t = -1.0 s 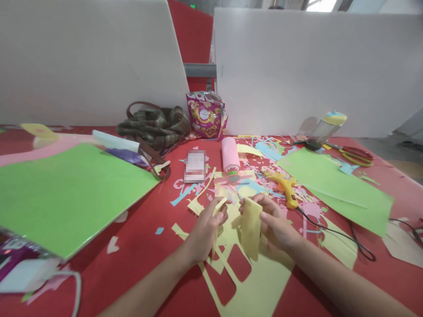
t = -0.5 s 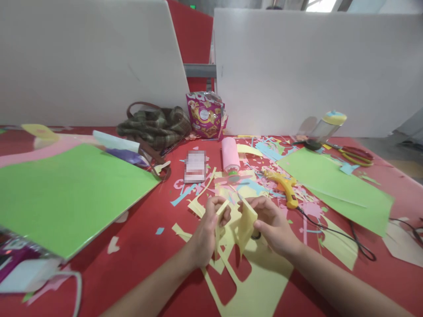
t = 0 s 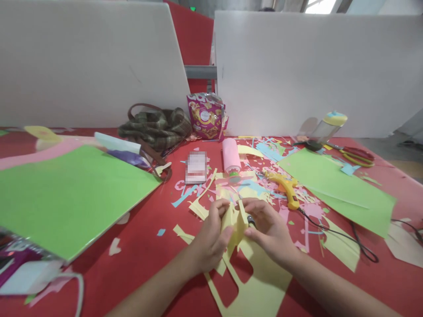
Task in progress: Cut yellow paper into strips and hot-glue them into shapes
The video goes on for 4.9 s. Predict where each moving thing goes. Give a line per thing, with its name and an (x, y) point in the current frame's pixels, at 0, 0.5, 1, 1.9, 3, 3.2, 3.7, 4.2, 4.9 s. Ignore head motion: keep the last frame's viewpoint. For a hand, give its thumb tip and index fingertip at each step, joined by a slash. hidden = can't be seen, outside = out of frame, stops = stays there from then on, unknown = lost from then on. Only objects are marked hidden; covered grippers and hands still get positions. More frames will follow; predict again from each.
yellow paper strip: (229, 224) (230, 224) (231, 224) (231, 227) (231, 244) (230, 250) (217, 241) (245, 219) (244, 213)
yellow paper strip: (241, 225) (242, 221) (240, 222) (238, 225) (236, 244) (236, 249) (227, 245) (249, 213) (248, 208)
left hand: (231, 221)/(231, 205) (236, 231)/(235, 207) (239, 233)/(236, 209) (238, 236)/(236, 208) (241, 231)/(247, 218) (243, 233)/(247, 219) (224, 203)/(242, 214) (232, 211)/(236, 247) (235, 220)/(231, 223)
right hand: (244, 232)/(247, 215) (245, 238)/(248, 216) (245, 240)/(247, 218) (244, 242)/(243, 221) (252, 224)/(247, 221) (253, 223)/(247, 221) (242, 237)/(232, 238) (259, 211)/(256, 214) (252, 211)/(259, 220)

